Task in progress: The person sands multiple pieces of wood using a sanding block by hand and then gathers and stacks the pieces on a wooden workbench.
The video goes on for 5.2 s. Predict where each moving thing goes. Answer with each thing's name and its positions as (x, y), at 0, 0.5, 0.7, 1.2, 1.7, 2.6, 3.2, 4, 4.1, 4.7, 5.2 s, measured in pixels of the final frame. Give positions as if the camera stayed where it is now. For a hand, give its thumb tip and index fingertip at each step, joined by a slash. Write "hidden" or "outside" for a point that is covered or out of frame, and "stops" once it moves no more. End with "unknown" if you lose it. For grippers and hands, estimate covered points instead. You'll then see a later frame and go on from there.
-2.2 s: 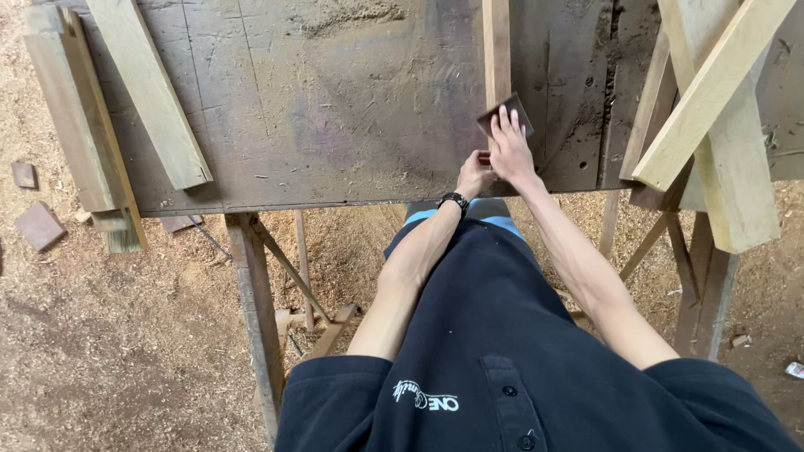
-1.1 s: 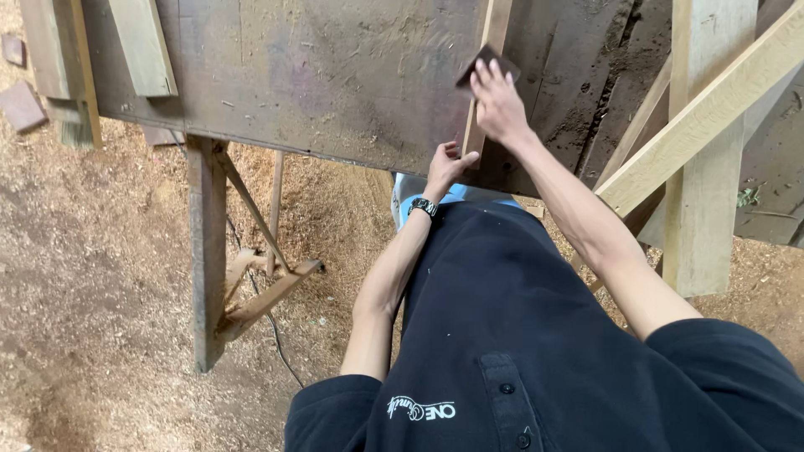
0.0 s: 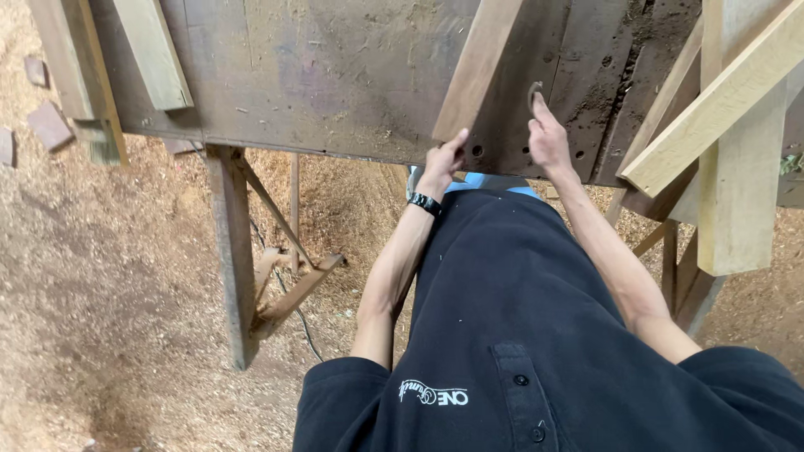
dark sandpaper piece: (535, 98) (470, 82) (484, 51) (467, 69) (505, 19) outside (596, 93) (652, 198) (654, 197) outside outside
brown plank: (477, 69) (488, 28) (493, 7) outside outside (454, 3) (490, 7) (468, 23) (465, 21) (451, 2) (451, 2)
short yellow plank: (716, 100) (716, 100) (716, 100) (716, 100) (716, 100) (716, 100) (716, 100) (723, 65) (710, 57) outside outside
left hand: (465, 132)/(460, 140) (456, 143)/(449, 114) (457, 155)/(463, 119) (455, 163)/(459, 126) (491, 112)/(460, 67) (355, 93)/(367, 37) (359, 17)/outside (368, 41)/(390, 8) (367, 41)/(388, 8) (417, 12)/outside (409, 7)/outside
right hand: (535, 122)/(537, 95) (466, 115)/(456, 88) (482, 81)/(466, 54) (469, 97)/(452, 75) (504, 42)/(492, 33) (499, 23)/outside (542, 51)/(590, 25) (660, 133)/(697, 140) (663, 139)/(695, 139) (533, 17)/outside (518, 5)/outside

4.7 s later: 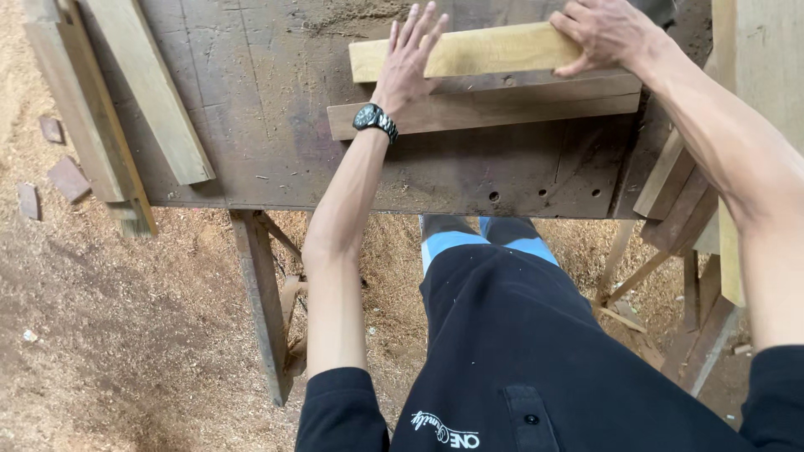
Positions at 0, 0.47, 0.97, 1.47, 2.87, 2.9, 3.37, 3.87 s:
dark sandpaper piece: (656, 13) (616, 29) (662, 127) (658, 151) outside outside hidden hidden
short yellow plank: (471, 53) (459, 57) (472, 60) (472, 60) (472, 63) (471, 64) (411, 39) (300, 156)
wide pale plank: (769, 82) (769, 82) (769, 82) (769, 82) (774, 113) (774, 113) (782, 105) (392, 31)
left hand: (436, 81)/(442, 20) (427, 72)/(433, 44) (345, 122)/(314, 116) (352, 107)/(322, 101) (438, 81)/(430, 42) (437, 81)/(429, 43) (378, 36)/(381, 13) (256, 194)/(239, 193)
right hand: (559, 78)/(566, 22) (542, 56)/(542, 26) (600, 82)/(645, 69) (610, 108)/(641, 96) (705, 155)/(802, 116) (706, 155)/(802, 118) (699, 74)/(737, 57) (501, 68)/(521, 34)

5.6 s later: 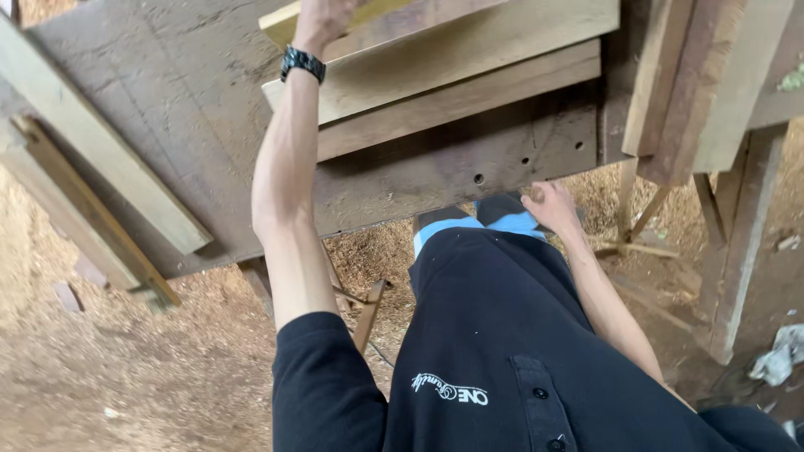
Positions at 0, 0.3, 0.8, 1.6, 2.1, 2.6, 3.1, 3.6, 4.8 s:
dark sandpaper piece: hidden hidden (731, 136) (733, 187) (691, 183) outside hidden hidden (621, 171)
short yellow plank: hidden outside outside (386, 77) (386, 77) (386, 77) (386, 77) (357, 96) hidden
wide grey-tan cracked plank: (741, 82) (741, 82) (741, 82) (741, 82) (740, 54) outside (691, 16) (487, 12) (458, 183)
right hand: (525, 197)/(537, 182) (609, 175)/(633, 170) (670, 93)/(707, 85) (726, 133)/(733, 146) (733, 135)/(718, 144) outside (739, 47)/(761, 25) (724, 49)/(743, 30) (601, 104)/(605, 126)

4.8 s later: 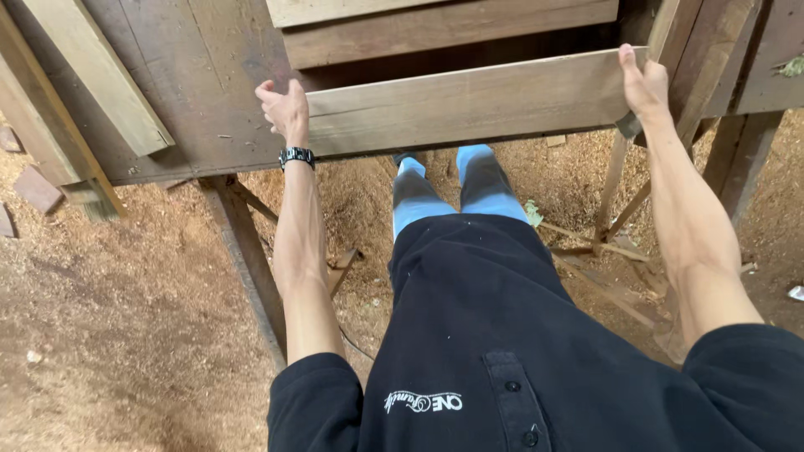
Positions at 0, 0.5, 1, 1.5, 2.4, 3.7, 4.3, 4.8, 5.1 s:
dark sandpaper piece: (629, 126) (633, 110) (558, 143) (557, 151) (534, 121) (439, 117) (532, 135) (596, 55) (645, 14)
wide grey-tan cracked plank: (467, 104) (459, 101) (468, 78) (465, 88) (470, 42) (546, 76) stops
long greenish-tan plank: (98, 73) (98, 73) (98, 73) (98, 73) (113, 75) (353, 97) (606, 25) (579, 31) (565, 32)
left hand: (294, 83)/(267, 84) (294, 91)/(269, 94) (318, 137)/(319, 135) (321, 119)/(325, 121) (179, 72)/(120, 92) (410, 189)/(352, 162) (441, 130)/(448, 53) (433, 105)/(452, 42) (447, 108)/(444, 38)
right hand: (626, 48)/(623, 77) (592, 50)/(611, 74) (577, 77)/(565, 89) (576, 81)/(560, 93) (507, 57)/(508, 80) (392, 76)/(403, 82) (529, 60)/(520, 75) (638, 48)/(643, 16) (649, 0)/outside

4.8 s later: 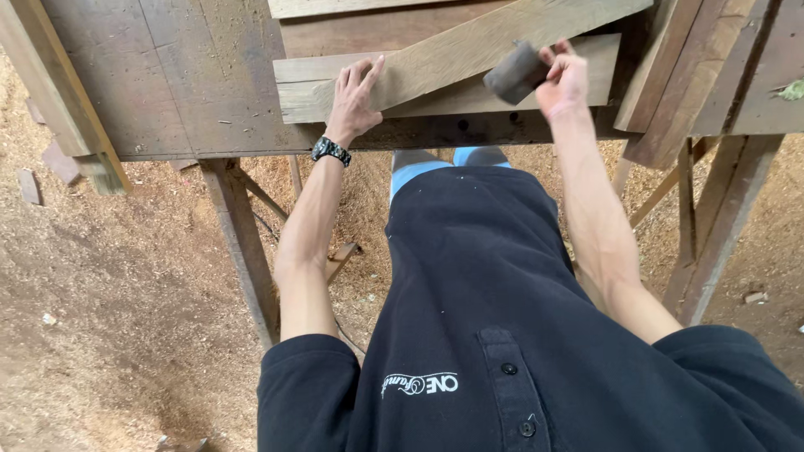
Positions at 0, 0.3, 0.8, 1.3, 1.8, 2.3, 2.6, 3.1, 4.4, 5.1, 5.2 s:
dark sandpaper piece: (515, 73) (555, 36) hidden hidden hidden outside outside outside outside outside outside
long greenish-tan plank: (471, 53) (446, 53) (390, 72) (389, 62) (439, 42) (472, 34) (476, 25) (480, 13) (487, 21) (504, 15) (502, 15)
left hand: (372, 115)/(380, 57) (384, 117)/(373, 54) (398, 125)/(384, 62) (395, 118)/(378, 56) (382, 117)/(367, 57) (375, 118)/(362, 56) (377, 117)/(362, 53) (380, 116)/(365, 52) stops
right hand: (549, 68)/(556, 38) (558, 24)/(559, 10) unknown

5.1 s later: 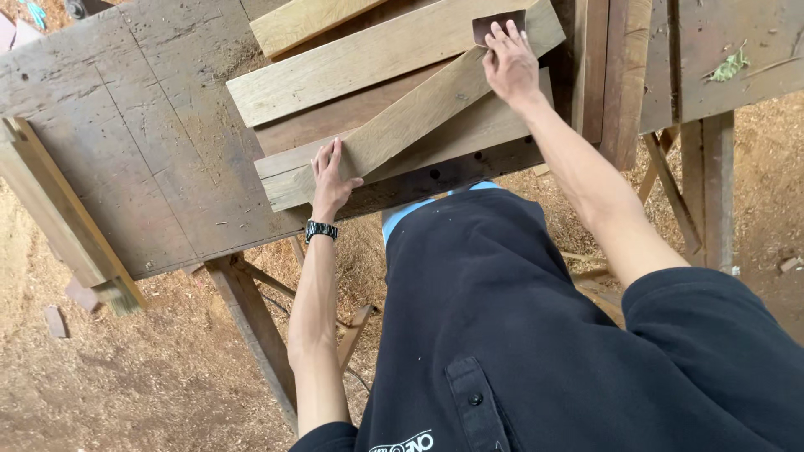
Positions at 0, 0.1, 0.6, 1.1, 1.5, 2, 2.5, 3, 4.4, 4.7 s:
dark sandpaper piece: (498, 26) (489, 37) (514, 22) (523, 7) (438, 65) (439, 82) (640, 104) (630, 87) (461, 85) (462, 81)
long greenish-tan plank: (433, 104) (432, 105) (427, 109) (434, 107) (425, 111) (420, 115) (430, 102) (421, 110) (234, 171) (222, 176)
thick reddish-brown plank: (631, 82) (631, 82) (631, 82) (631, 82) (631, 82) (631, 82) (631, 82) (603, 31) (310, 132) (317, 124)
left hand: (362, 186)/(335, 139) (363, 185)/(336, 139) (362, 184)/(336, 140) (363, 188)/(337, 141) (360, 193)/(336, 144) (357, 192)/(333, 143) (371, 180)/(338, 130) (413, 146)/(391, 99) (270, 208)/(210, 202) (265, 212)/(206, 213)
right hand: (484, 52)/(486, 37) (467, 65)/(473, 42) (497, 40)/(499, 29) (512, 33)/(510, 22) (449, 77)/(447, 83) (452, 103)/(440, 93) (621, 48)/(654, 30) (607, 46)/(633, 35) (417, 115)/(411, 82) (416, 112)/(409, 75)

